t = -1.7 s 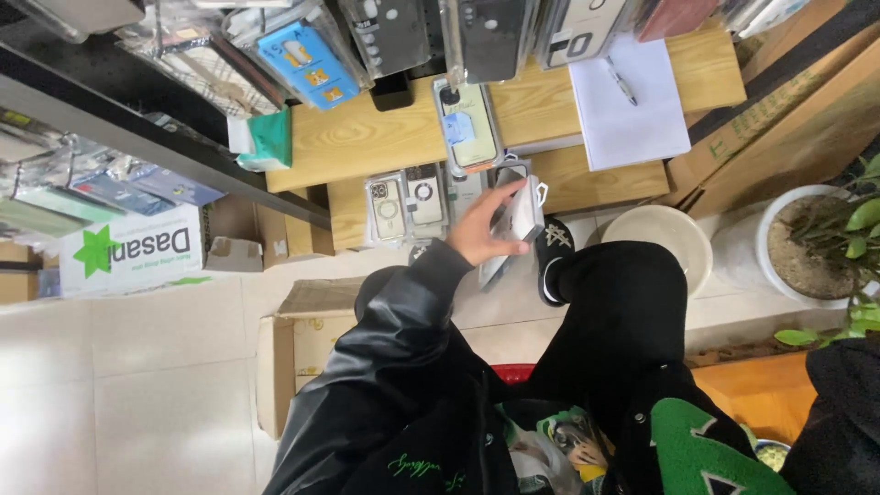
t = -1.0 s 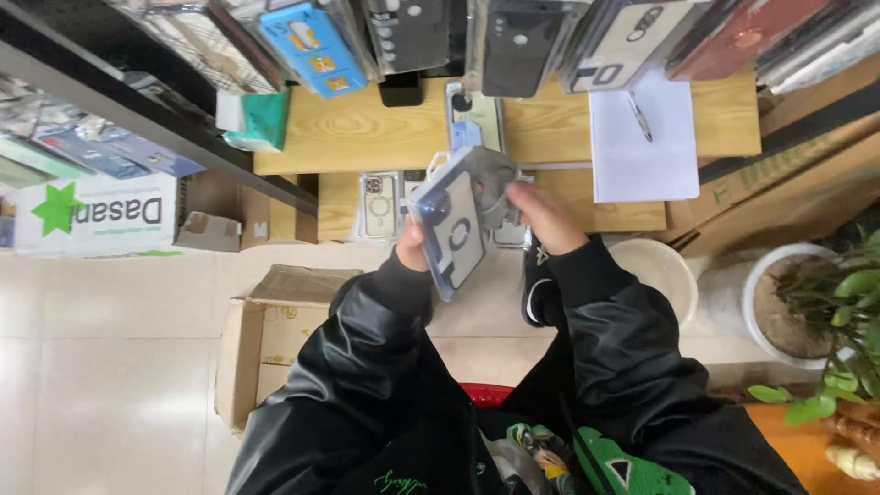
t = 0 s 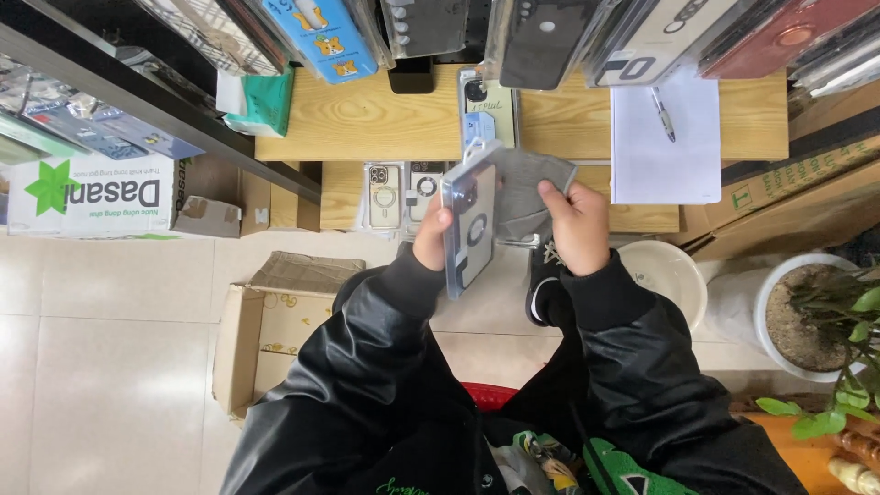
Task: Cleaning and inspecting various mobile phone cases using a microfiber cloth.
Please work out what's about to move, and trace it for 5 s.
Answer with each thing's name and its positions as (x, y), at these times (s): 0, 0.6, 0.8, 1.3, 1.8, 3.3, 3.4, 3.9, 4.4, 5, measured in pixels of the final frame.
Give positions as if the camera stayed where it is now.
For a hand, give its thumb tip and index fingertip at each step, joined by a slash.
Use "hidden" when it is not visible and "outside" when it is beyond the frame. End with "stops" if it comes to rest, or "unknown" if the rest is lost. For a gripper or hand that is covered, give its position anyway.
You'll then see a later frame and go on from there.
blue-trimmed phone case in IRIS package: (472, 224) (450, 212) (446, 222) (488, 249) (481, 223) (478, 244) (488, 246) (489, 243) (437, 211) (438, 193)
gray microfiber cloth: (529, 194) (553, 175) (559, 189) (508, 205) (472, 240) (494, 194) (514, 185) (498, 205) (451, 250) (512, 227)
left hand: (450, 206)/(486, 154) (416, 184)/(460, 159) (403, 188)/(460, 158) (472, 202)/(513, 193) (437, 183)/(505, 187) (478, 191)/(478, 162) (508, 222)/(486, 165) (498, 216)/(480, 156) (412, 163)/(416, 150) (395, 150)/(371, 159)
right hand: (544, 183)/(542, 205) (589, 167)/(576, 147) (576, 177)/(569, 159) (487, 242)/(500, 179) (446, 305)/(434, 240) (493, 230)/(491, 184) (510, 222)/(506, 176) (500, 252)/(489, 204) (452, 295)/(436, 261) (519, 207)/(511, 211)

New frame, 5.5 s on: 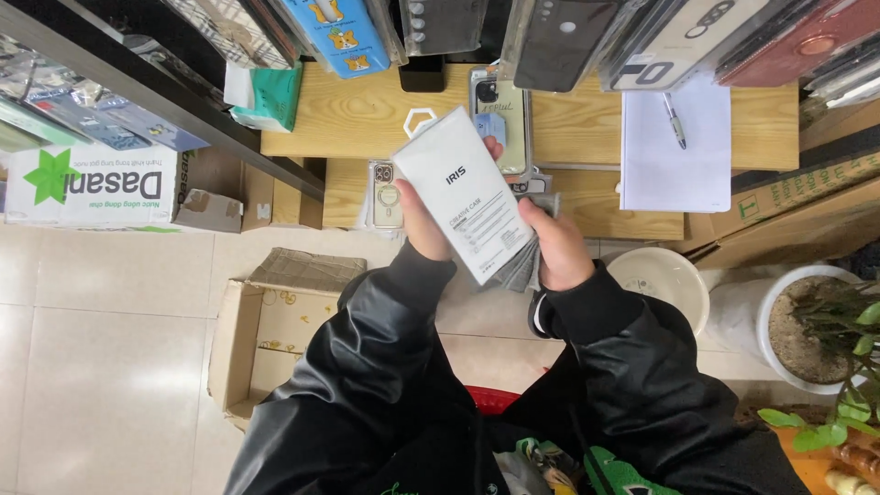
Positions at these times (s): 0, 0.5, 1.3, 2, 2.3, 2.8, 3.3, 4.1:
blue-trimmed phone case in IRIS package: (465, 197) (501, 238) (473, 210) (524, 231) (517, 250) (508, 215) (462, 178) (517, 251)
gray microfiber cloth: (528, 250) (544, 189) (479, 253) (575, 185) (546, 206) (513, 232) (487, 262) (546, 190)
left hand: (399, 173)/(460, 130) (454, 184)/(514, 156) (418, 169)/(492, 153) (531, 171)/(548, 141) (519, 202)/(533, 151) (476, 163)/(514, 143) (416, 133)/(473, 126) (493, 175)/(538, 161)
right hand: (509, 198)/(510, 189) (549, 259)/(539, 179) (461, 316)/(436, 263) (591, 248)/(558, 172) (532, 273)/(517, 206) (516, 300)/(479, 247) (531, 282)/(476, 268) (509, 244)/(530, 181)

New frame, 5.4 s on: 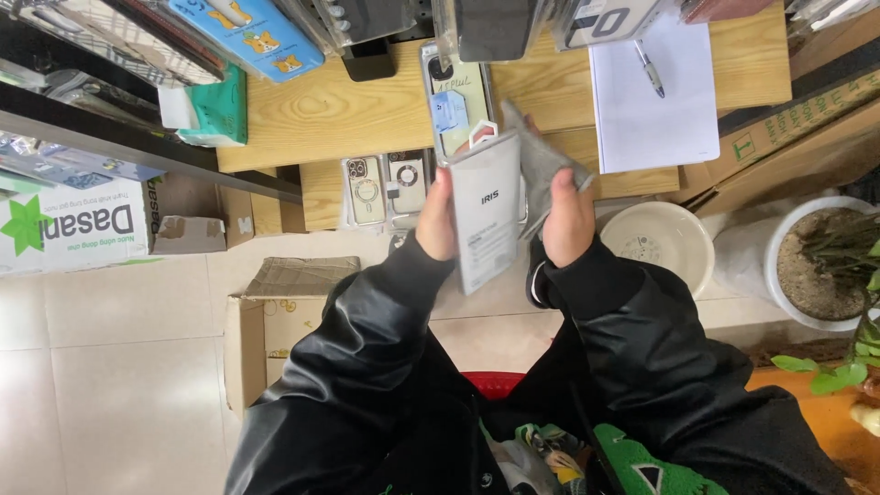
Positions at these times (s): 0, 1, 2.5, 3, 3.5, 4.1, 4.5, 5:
blue-trimmed phone case in IRIS package: (485, 214) (381, 165) (393, 175) (423, 167) (415, 175) (395, 170) (364, 161) (435, 195)
gray microfiber cloth: (545, 172) (509, 199) (475, 198) (462, 216) (468, 228) (480, 204) (472, 231) (506, 197)
left hand: (434, 163)/(480, 125) (299, 139)/(341, 109) (333, 137)/(369, 131) (352, 131)/(379, 130) (323, 149)/(359, 137) (315, 160)/(351, 141) (307, 197)/(263, 153) (369, 218)/(359, 133)
right hand: (565, 166)/(547, 135) (544, 186)/(548, 163) (492, 224)/(472, 195) (447, 268)/(437, 219) (454, 269)/(450, 218) (483, 221)/(472, 189) (521, 193)/(485, 184) (528, 161)/(488, 155)

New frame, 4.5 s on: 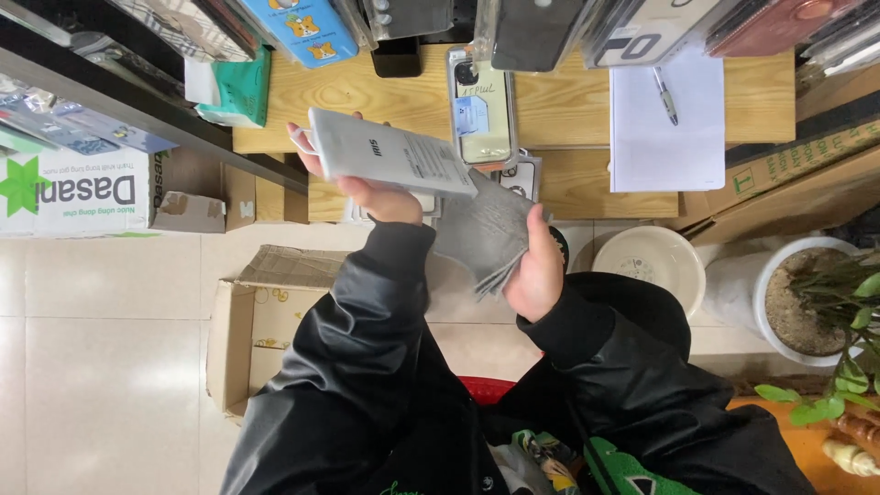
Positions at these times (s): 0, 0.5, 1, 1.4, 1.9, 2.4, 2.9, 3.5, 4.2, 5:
blue-trimmed phone case in IRIS package: (390, 155) (457, 195) (475, 193) (503, 255) (521, 214) (507, 183) (460, 150) (459, 218) (446, 166) (468, 152)
gray microfiber cloth: (485, 235) (524, 205) (466, 237) (530, 191) (560, 200) (546, 214) (523, 217) (546, 196) (499, 250) (522, 241)
left hand: (333, 184)/(290, 137) (393, 211)/(388, 127) (420, 157)/(469, 115) (486, 202)/(511, 145) (529, 255)/(514, 144) (539, 227)/(486, 125) (502, 184)/(424, 106) (414, 140)/(491, 146) (443, 137)/(385, 120) (431, 139)/(413, 103)
right hand: (539, 202)/(502, 191) (551, 171)/(509, 163) (446, 301)/(427, 246) (504, 252)/(519, 185) (587, 189)/(564, 150) (572, 207)/(536, 154) (570, 204)/(573, 179) (598, 176)/(588, 176) (493, 213)/(470, 223) (564, 183)/(508, 194)

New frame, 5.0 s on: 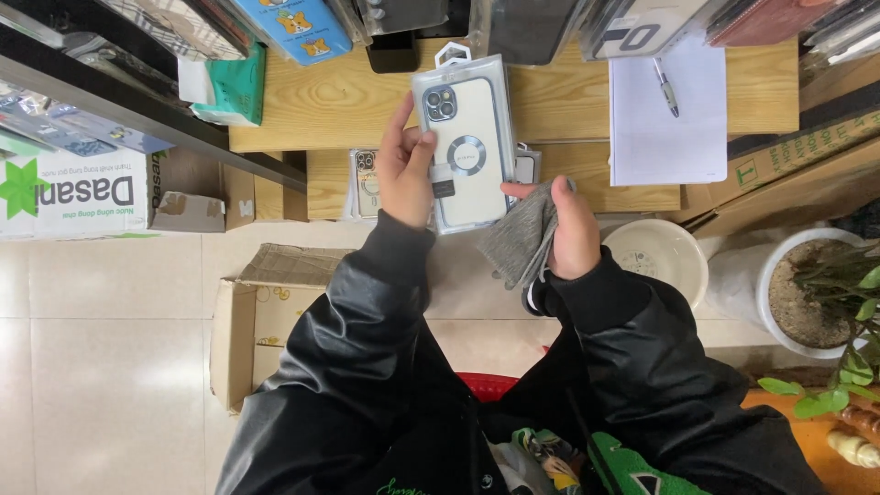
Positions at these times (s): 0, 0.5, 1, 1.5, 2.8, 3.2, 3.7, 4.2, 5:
blue-trimmed phone case in IRIS package: (465, 147) (471, 152) (483, 120) (481, 99) (481, 91) stops
gray microfiber cloth: (521, 237) (518, 231) (511, 208) (505, 197) (530, 175) (518, 175) (522, 175) (585, 148) (584, 148)
left hand: (427, 134)/(409, 98) (449, 145)/(426, 111) (506, 190)/(475, 113) (485, 166)/(474, 99) (507, 169)/(507, 159) (477, 142)/(487, 158) (471, 142)/(479, 152) (496, 232)/(507, 205) (451, 189)/(420, 167)
right hand: (562, 177)/(506, 189) (554, 169)/(507, 178) (521, 151)/(505, 136) (502, 141)/(497, 118) (573, 139)/(551, 136) (552, 146)/(540, 157) (551, 146)/(535, 138) (636, 116)/(605, 111) (633, 115)/(602, 111)

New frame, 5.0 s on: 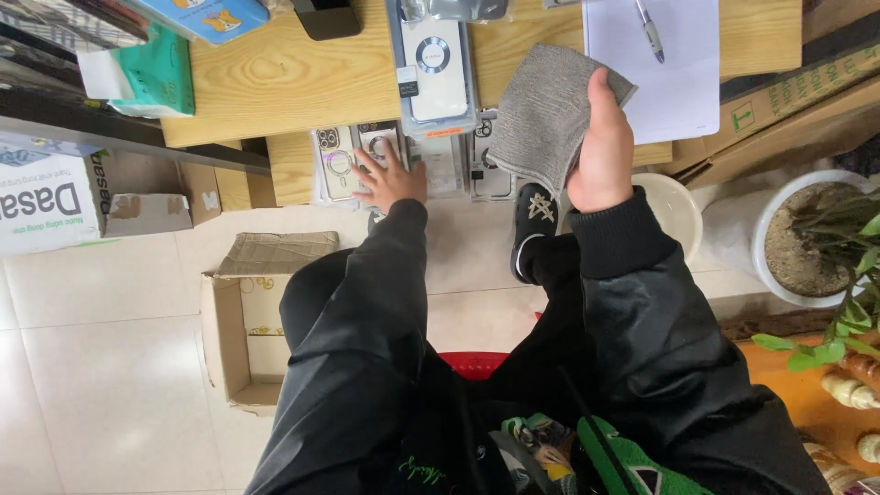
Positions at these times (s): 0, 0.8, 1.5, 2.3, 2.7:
gray microfiber cloth: (553, 114) (537, 122) (570, 110) (592, 90) (638, 68)
black-trimmed phone case in clear package: (488, 158) (488, 158) (488, 158) (525, 189) (503, 203)
left hand: (423, 163)/(387, 141) (416, 186)/(371, 165) (487, 195)/(487, 223) (525, 225)/(526, 220) (484, 266)/(491, 232)
right hand: (604, 73)/(571, 68) (581, 76)/(553, 74) (637, 69)/(593, 65) (649, 55)/(631, 66) (682, 61)/(665, 68)

